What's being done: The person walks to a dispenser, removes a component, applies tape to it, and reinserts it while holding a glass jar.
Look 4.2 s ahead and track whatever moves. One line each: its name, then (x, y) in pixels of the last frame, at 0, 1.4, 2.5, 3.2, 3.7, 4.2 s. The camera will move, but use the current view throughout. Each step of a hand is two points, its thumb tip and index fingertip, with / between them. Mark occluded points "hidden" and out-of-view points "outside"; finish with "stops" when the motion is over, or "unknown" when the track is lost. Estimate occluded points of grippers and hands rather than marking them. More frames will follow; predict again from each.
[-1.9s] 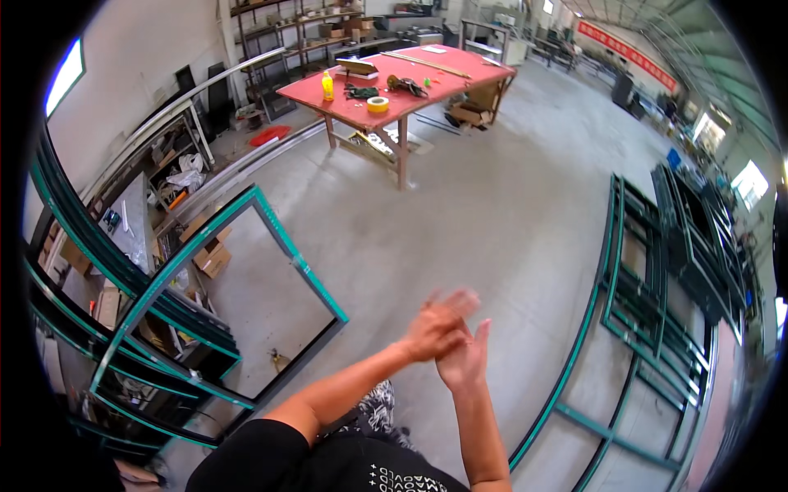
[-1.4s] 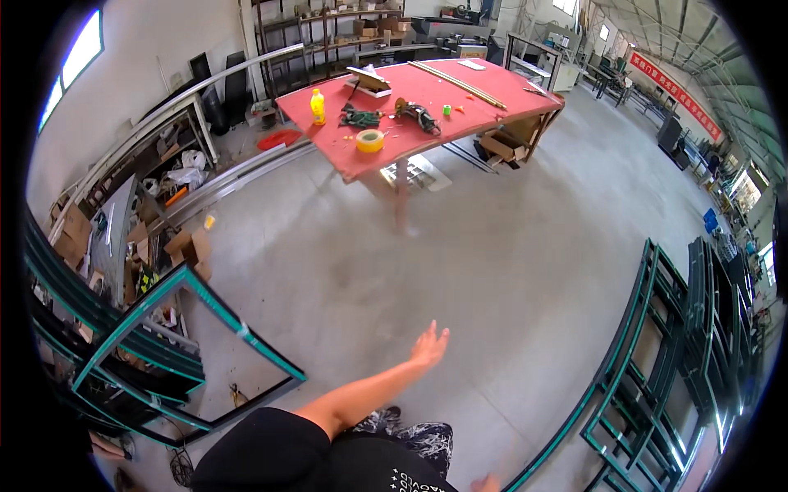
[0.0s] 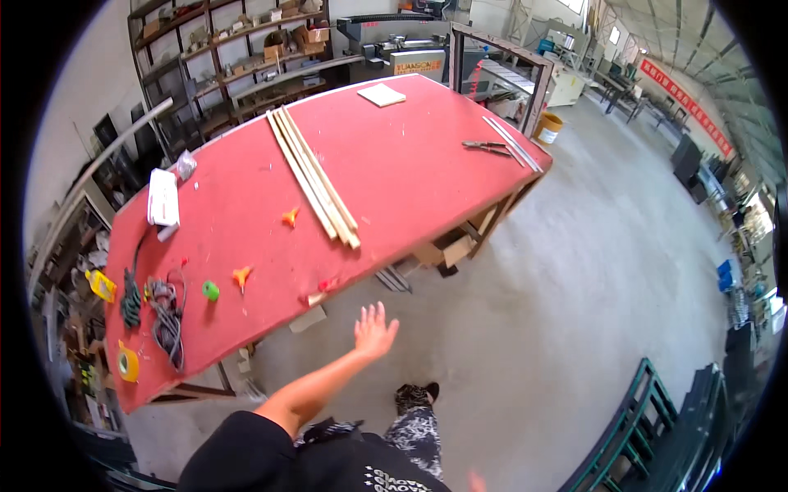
left hand: (398, 323)/(378, 303) (437, 208)/(419, 194) (421, 166)/(437, 168) (443, 181)/(428, 168) (466, 213)/(451, 198) (467, 221)/(461, 205)
right hand: (468, 467)/(476, 472) (446, 218)/(446, 198) (493, 159)/(467, 162) (454, 186)/(459, 170) (469, 226)/(470, 207) (509, 260)/(512, 250)

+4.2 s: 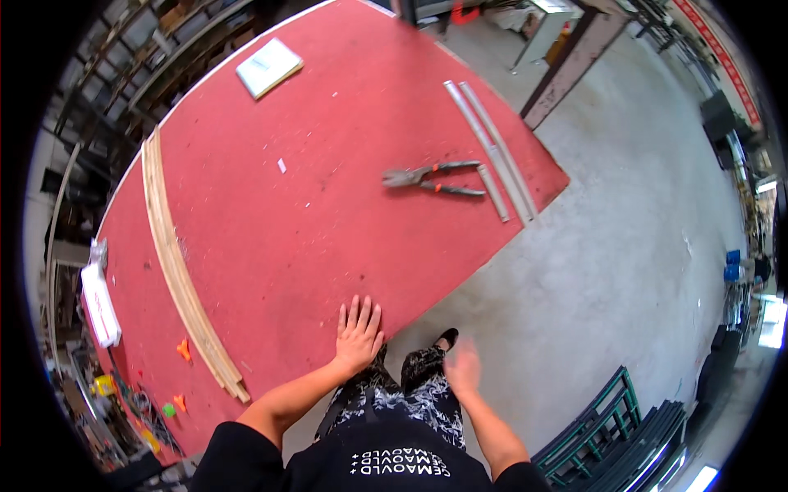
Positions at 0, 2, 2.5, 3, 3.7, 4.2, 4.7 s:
left hand: (382, 335)/(376, 307) (602, 185)/(600, 188) (674, 166)/(673, 170) (656, 156)/(651, 156) (702, 171)/(701, 173) (696, 178)/(692, 177) (724, 195)/(722, 197)
right hand: (448, 360)/(459, 341) (656, 252)/(653, 253) (662, 259)/(659, 261) (695, 217)/(693, 219) (693, 230)/(691, 230) (719, 209)/(717, 210) (706, 236)/(705, 238)

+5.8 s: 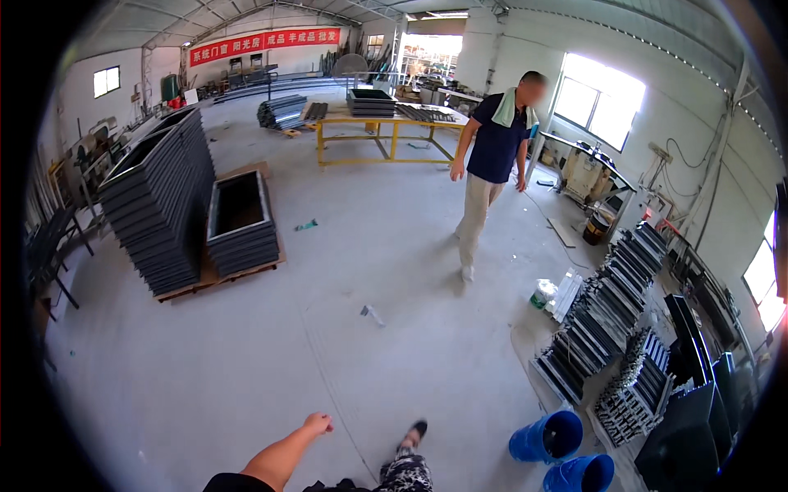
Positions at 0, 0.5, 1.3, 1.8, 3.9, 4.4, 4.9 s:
left hand: (328, 416)/(330, 423) (348, 366)/(350, 372) (415, 235)/(412, 241) (453, 217)/(444, 224) (457, 132)/(454, 133) (453, 111)/(450, 113) (460, 83)/(461, 83)
right hand: outside (472, 333)/(472, 337) (492, 305)/(492, 309) (495, 180)/(494, 182) (500, 135)/(500, 135) (489, 147)/(490, 148) (453, 119)/(453, 120)

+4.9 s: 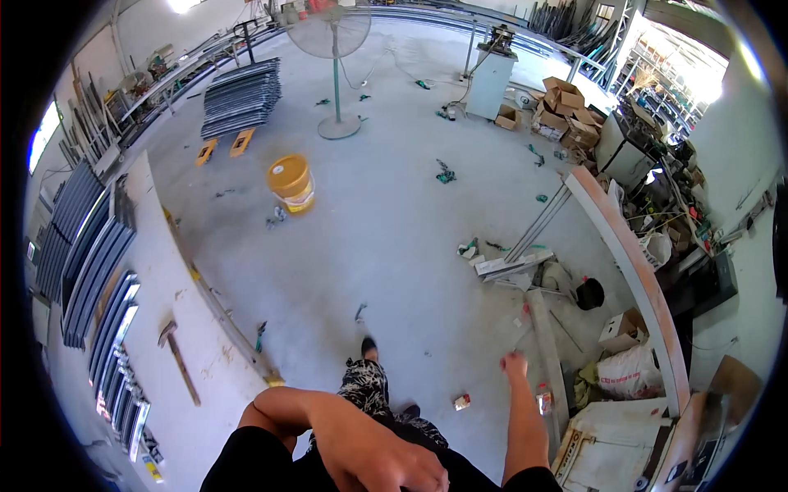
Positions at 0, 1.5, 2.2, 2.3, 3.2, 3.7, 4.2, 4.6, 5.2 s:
clear glass jar with blue label: hidden hidden hidden hidden (710, 236) (699, 242) (723, 261) (726, 271) (731, 291)
yellow-rimmed jar lid: hidden hidden hidden hidden (712, 234) (702, 238) (727, 254) (738, 261) (748, 274)
left hand: outside (573, 48)/(566, 56) (657, 106)/(654, 116) (659, 109)/(657, 119) (710, 235)/(710, 233) (698, 239)/(701, 238) (725, 255)/(727, 259) (737, 264)/(739, 268) (748, 275)/(748, 277)
right hand: (502, 359)/(500, 364) (527, 204)/(526, 209) (591, 247)/(589, 248) (599, 246)/(597, 248) (612, 302)/(610, 301) (697, 294)/(699, 299) (719, 259)/(726, 264) (726, 264)/(730, 272) (730, 282)/(733, 294)

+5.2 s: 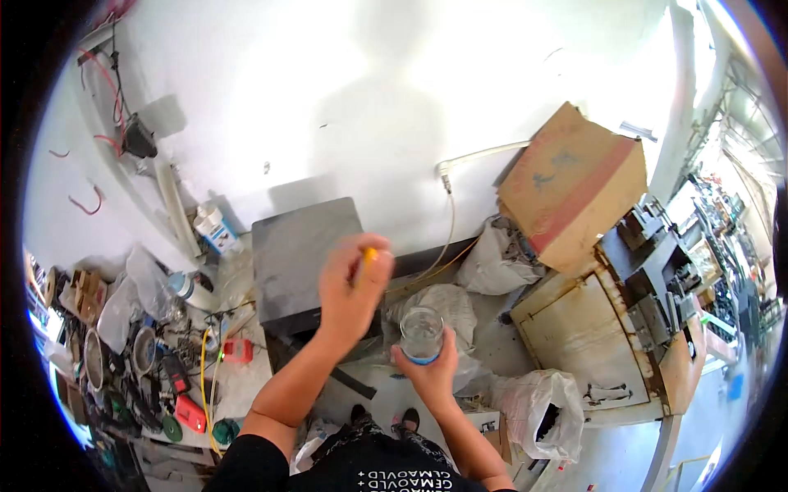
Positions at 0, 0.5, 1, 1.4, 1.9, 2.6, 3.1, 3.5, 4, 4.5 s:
clear glass jar with blue label: (421, 336) (530, 459) (581, 491) (626, 481) (638, 483) outside outside outside outside outside
yellow-rimmed jar lid: (369, 255) (420, 260) hidden hidden hidden hidden hidden hidden hidden hidden
left hand: (384, 258)/(381, 250) (432, 264)/(426, 253) (423, 279)/(412, 273) (419, 272)/(407, 266) (412, 265)/(402, 260) (421, 264)/(410, 259) (415, 266)/(405, 262) stops
right hand: (396, 350)/(435, 324) (482, 437)/(570, 398) (510, 479)/(635, 468) (558, 455)/(698, 456) unknown

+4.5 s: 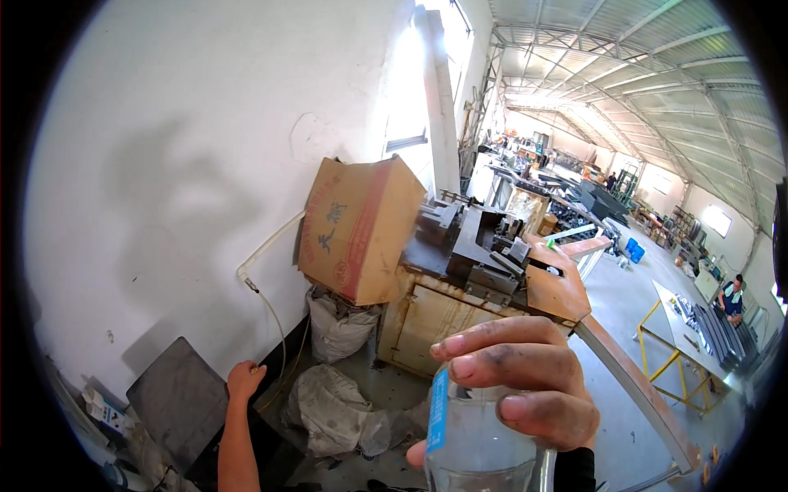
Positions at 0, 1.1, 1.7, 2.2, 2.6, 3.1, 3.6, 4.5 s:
clear glass jar with blue label: (480, 433) (472, 432) (473, 429) (455, 422) (454, 415) (457, 413) (454, 414) (448, 436)
right hand: (391, 446)/(506, 406) (377, 440)/(495, 422) (379, 435)/(489, 417) (369, 440)/(455, 411) (382, 429)/(455, 407) (362, 435)/(458, 407) (364, 428)/(454, 389) (349, 447)/(463, 454)

